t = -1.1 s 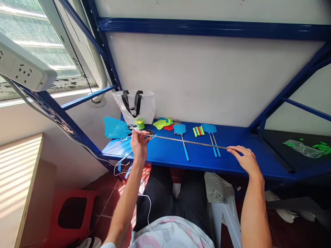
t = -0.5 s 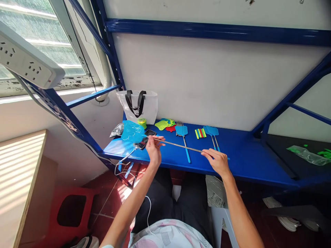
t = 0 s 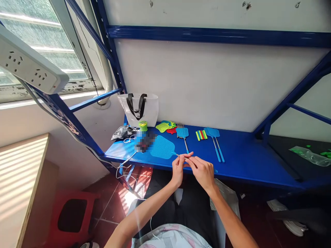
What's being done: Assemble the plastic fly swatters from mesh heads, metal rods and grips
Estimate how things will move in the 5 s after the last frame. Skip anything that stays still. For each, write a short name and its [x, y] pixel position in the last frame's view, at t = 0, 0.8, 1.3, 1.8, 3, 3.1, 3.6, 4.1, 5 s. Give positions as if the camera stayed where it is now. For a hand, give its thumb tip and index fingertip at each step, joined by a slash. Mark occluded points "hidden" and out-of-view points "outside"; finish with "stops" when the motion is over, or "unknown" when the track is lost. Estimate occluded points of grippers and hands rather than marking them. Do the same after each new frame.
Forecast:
blue fly swatter: [180, 156] [183, 156] [178, 151] [183, 153] [182, 153] [180, 151] [176, 144] [185, 143] [177, 144]
left hand: [184, 155]/[191, 157] [183, 152]/[192, 155] [178, 146]/[185, 150] [185, 151]/[192, 153] [184, 150]/[190, 154] [182, 148]/[187, 152] [183, 149]/[185, 148] [191, 167]/[192, 164] [182, 168]/[182, 166]
right hand: [188, 159]/[187, 162] [189, 158]/[188, 162] [186, 159]/[183, 158] [186, 158]/[183, 158] [186, 158]/[183, 157] [186, 158]/[184, 159] [191, 159]/[198, 167] [194, 155]/[197, 163] [191, 155]/[192, 164]

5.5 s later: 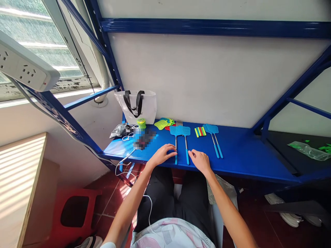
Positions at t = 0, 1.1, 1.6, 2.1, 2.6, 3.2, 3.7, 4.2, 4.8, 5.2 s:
left hand: [178, 153]/[178, 153] [168, 147]/[168, 143] stops
right hand: [190, 151]/[192, 158] [191, 152]/[192, 145] stops

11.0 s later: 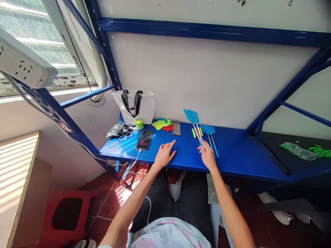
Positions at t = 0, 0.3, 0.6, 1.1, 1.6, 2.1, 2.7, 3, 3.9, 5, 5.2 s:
blue fly swatter: [196, 130] [217, 135] [217, 139] stops
blue fly swatter: [198, 130] [219, 135] [218, 139] stops
pair of metal rods: [179, 129] [179, 129] [179, 129] [179, 129] [179, 129] [179, 129] [179, 129] [179, 129] [179, 133] [180, 145] [180, 145]
left hand: [176, 151]/[176, 140] [176, 151]/[177, 144] [176, 151]/[177, 145] [176, 151]/[177, 147] [176, 151]/[177, 147] [164, 145]/[165, 143] [165, 146]/[167, 143] [166, 146]/[167, 143] [166, 146]/[167, 143] [171, 137]/[173, 134] [168, 134]/[170, 128]
right hand: [202, 146]/[197, 138] [220, 147]/[218, 141] [220, 149]/[217, 143] [219, 147]/[219, 144] [222, 149]/[218, 144] [219, 146]/[219, 142] [214, 149]/[212, 144] [214, 147]/[213, 142] [174, 144]/[178, 138] [181, 153]/[183, 143] [190, 142]/[191, 135]

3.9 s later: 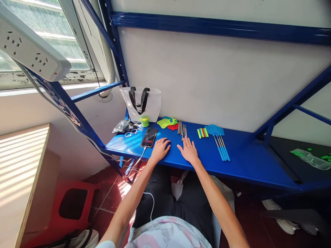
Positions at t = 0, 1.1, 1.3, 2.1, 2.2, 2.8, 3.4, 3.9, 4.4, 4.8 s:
pair of metal rods: [185, 132] [184, 144] stops
yellow-green plastic grip: [199, 133] [199, 133] [199, 133] [201, 141] [200, 144] stops
stacked green and blue mesh heads: [164, 123] [164, 123] [164, 123] [165, 122] [165, 122] [163, 125] [167, 140] [171, 142] [170, 139] [169, 139]
left hand: [170, 145]/[171, 142] [175, 136]/[177, 133] [172, 133]/[174, 127] [172, 128]/[171, 120] [170, 128]/[170, 121] [166, 129]/[170, 126] [171, 147]/[175, 147] [176, 148]/[176, 144] [170, 147]/[175, 144] [171, 146]/[175, 143]
right hand: [177, 143]/[182, 137] [185, 152]/[187, 142] [194, 141]/[195, 135] [200, 148]/[199, 142] [204, 148]/[206, 141] [198, 149]/[195, 144] stops

